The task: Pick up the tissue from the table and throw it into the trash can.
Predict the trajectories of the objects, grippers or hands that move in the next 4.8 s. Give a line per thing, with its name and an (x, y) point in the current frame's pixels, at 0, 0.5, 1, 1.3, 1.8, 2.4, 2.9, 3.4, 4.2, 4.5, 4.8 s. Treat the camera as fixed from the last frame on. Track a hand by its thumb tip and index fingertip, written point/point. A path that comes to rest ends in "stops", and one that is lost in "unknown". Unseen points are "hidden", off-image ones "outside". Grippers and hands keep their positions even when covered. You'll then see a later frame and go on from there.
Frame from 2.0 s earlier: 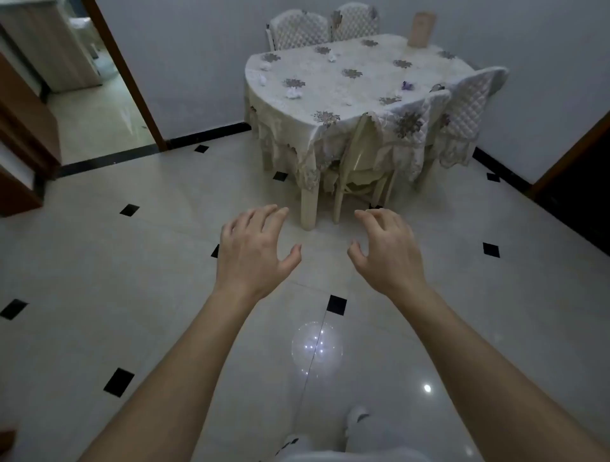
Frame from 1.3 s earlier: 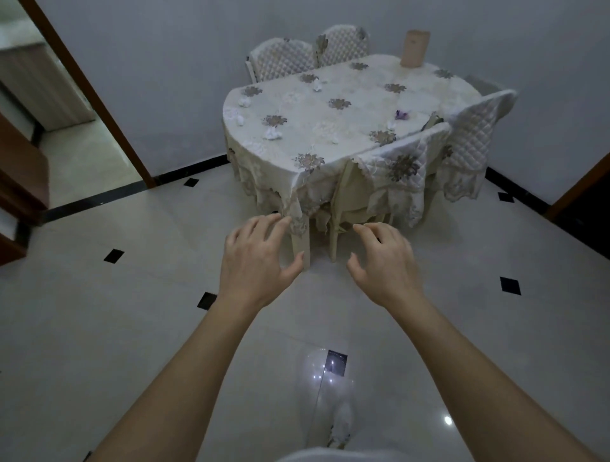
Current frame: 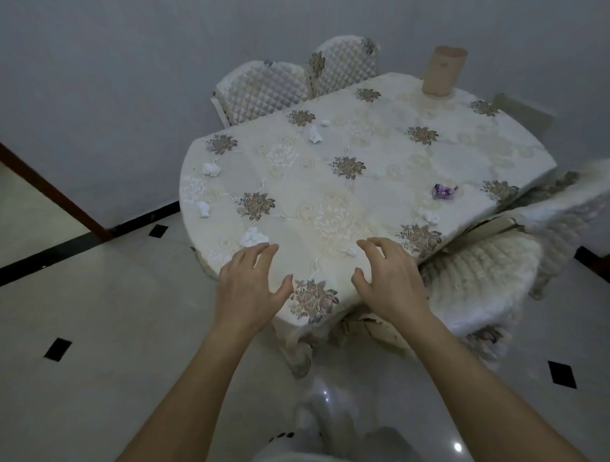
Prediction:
large crumpled white tissue: (254, 237) (254, 237) (260, 238) (267, 240) (272, 217) (302, 189) (398, 228) (572, 267) outside outside outside
small white tissue wad: (349, 251) (349, 251) (350, 247) (348, 251) (350, 228) (373, 196) (486, 265) outside outside outside outside
left hand: (287, 277)/(273, 251) (264, 245)/(254, 233) (270, 244)/(249, 226) (269, 243)/(263, 237) (276, 216)/(274, 225) (306, 187)/(300, 202) (405, 227)/(391, 242) (594, 270)/(557, 279) outside outside outside
right hand: (360, 271)/(363, 248) (351, 249)/(354, 237) (343, 250)/(354, 242) (346, 251)/(351, 250) (346, 227)/(347, 229) (366, 194)/(364, 204) (480, 260)/(475, 279) outside outside outside outside

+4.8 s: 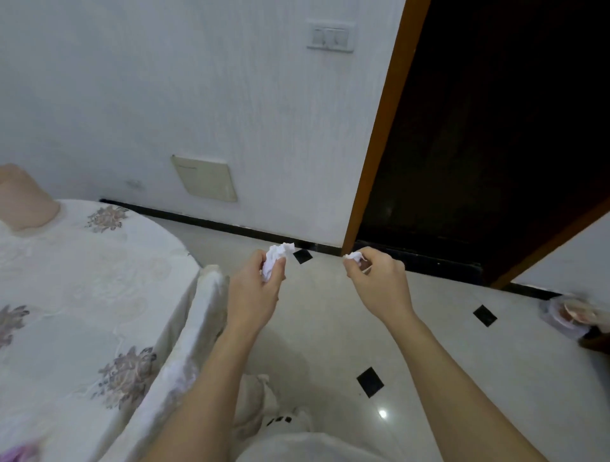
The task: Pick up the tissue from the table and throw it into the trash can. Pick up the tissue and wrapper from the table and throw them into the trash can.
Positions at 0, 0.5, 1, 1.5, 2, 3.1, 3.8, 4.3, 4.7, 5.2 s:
large crumpled white tissue: (275, 258) (260, 190) (242, 129) (195, 124) (104, 110) outside outside hidden hidden hidden
small white tissue wad: (355, 257) (318, 185) (283, 123) (232, 114) (140, 100) outside hidden hidden hidden hidden
left hand: (280, 257)/(274, 276) (263, 182)/(259, 199) (248, 116)/(246, 136) (199, 112)/(201, 128) (104, 99)/(111, 114) outside outside outside (79, 174)/(75, 192) (216, 164)/(232, 172)
right hand: (347, 257)/(348, 270) (313, 185)/(319, 199) (280, 124)/(288, 132) (230, 113)/(239, 124) (137, 99)/(146, 107) outside outside outside (45, 181)/(19, 191) (176, 182)/(175, 192)

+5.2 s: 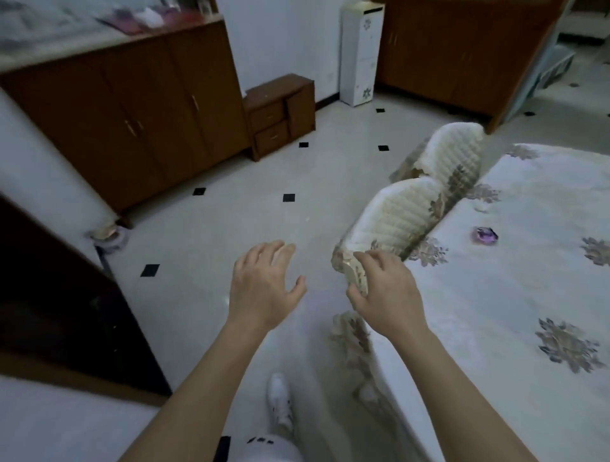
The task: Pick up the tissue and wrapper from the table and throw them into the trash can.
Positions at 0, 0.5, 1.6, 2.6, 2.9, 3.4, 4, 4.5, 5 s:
small crumpled white tissue: (479, 206) (479, 206) (479, 206) (479, 206) (479, 206) (479, 206) (485, 209) (518, 174) (528, 134)
purple wrapper: (484, 235) (484, 235) (484, 235) (484, 235) (484, 235) (484, 235) (482, 236) (517, 201) (533, 161)
left hand: (299, 280)/(288, 253) (224, 191)/(219, 176) (305, 94)/(305, 86) (475, 111)/(492, 110) (490, 148)/(503, 154) (484, 196)/(501, 200) (478, 208)/(482, 208) (517, 178)/(513, 178) (528, 138)/(523, 140)
right hand: (356, 287)/(360, 261) (268, 194)/(273, 179) (326, 105)/(333, 100) (475, 135)/(492, 137) (474, 170)/(485, 181) (487, 213)/(500, 236) (477, 230)/(476, 235) (516, 195)/(510, 192) (530, 154)/(521, 154)

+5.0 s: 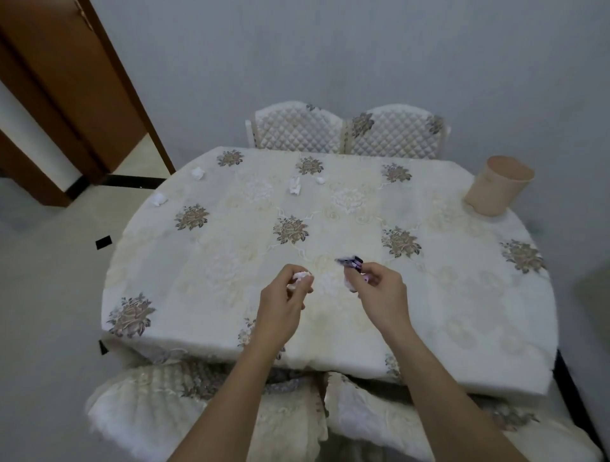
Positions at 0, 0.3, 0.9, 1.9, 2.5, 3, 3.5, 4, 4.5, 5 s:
small crumpled white tissue: (300, 279) (331, 303) (546, 459) outside outside outside (606, 130) (542, 142) (517, 150) hidden
purple wrapper: (353, 266) (394, 303) outside outside outside outside outside (545, 129) (526, 136) (523, 162)
left hand: (308, 278)/(311, 283) (340, 303)/(343, 310) outside outside outside outside outside (550, 135)/(549, 141) (526, 143)/(518, 149) (522, 156)/(496, 154)
right hand: (348, 270)/(348, 280) (386, 305)/(384, 318) outside outside outside outside outside (547, 133)/(554, 138) (529, 137)/(526, 139) (523, 150)/(508, 144)

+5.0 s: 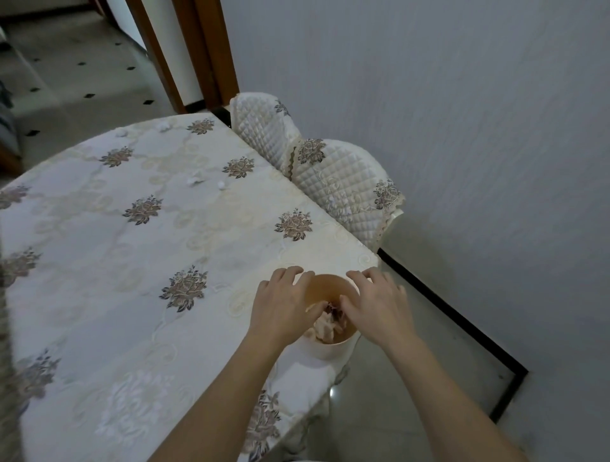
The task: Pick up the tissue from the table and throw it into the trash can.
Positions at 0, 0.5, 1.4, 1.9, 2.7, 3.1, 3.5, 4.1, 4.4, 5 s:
left hand: (325, 300)/(310, 272) (334, 267)/(320, 233) (469, 307)/(464, 271) (489, 266)/(481, 239) (499, 171)/(477, 159) (455, 141)/(437, 131) (404, 102)/(387, 100) (333, 100)/(317, 96) (301, 96)/(285, 98) (253, 100)/(237, 108)
right hand: (343, 295)/(349, 274) (362, 264)/(369, 240) (543, 347)/(564, 327) (532, 296)/(551, 279) (531, 179)/(533, 162) (480, 144)/(479, 129) (424, 104)/(419, 95) (351, 89)/(344, 82) (312, 92)/(306, 91) (257, 95)/(248, 95)

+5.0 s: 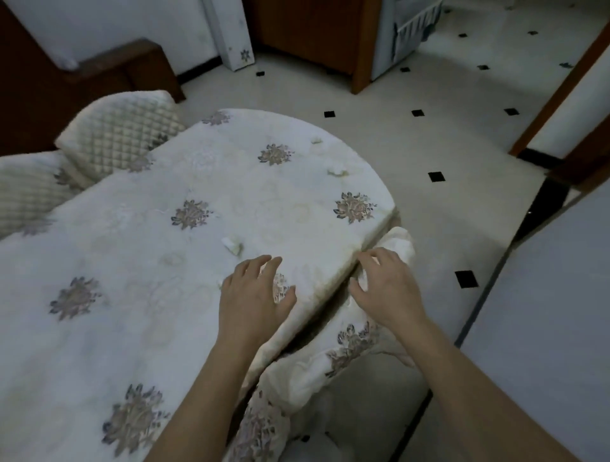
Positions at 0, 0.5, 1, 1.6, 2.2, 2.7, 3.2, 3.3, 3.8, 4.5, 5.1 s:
tiny white tissue ball: (222, 285) (222, 285) (222, 285) (219, 283) (209, 281) (190, 243) (174, 274) (168, 304) outside outside hidden
elongated crumpled white tissue: (233, 246) (233, 246) (233, 246) (229, 246) (229, 245) (225, 196) (205, 211) (194, 233) outside outside outside
left hand: (290, 289)/(277, 265) (253, 261)/(238, 254) (217, 285)/(199, 281) (224, 277)/(211, 276) (207, 275)/(208, 280) (190, 232)/(192, 239) (178, 259)/(180, 264) (173, 288)/(175, 293) outside unknown
right hand: (356, 282)/(360, 262) (312, 231)/(310, 215) (263, 228)/(256, 215) (222, 250)/(222, 231) (226, 243)/(231, 240) (219, 199)/(234, 202) (199, 214)/(227, 213) (187, 237)/(217, 236) outside outside unknown

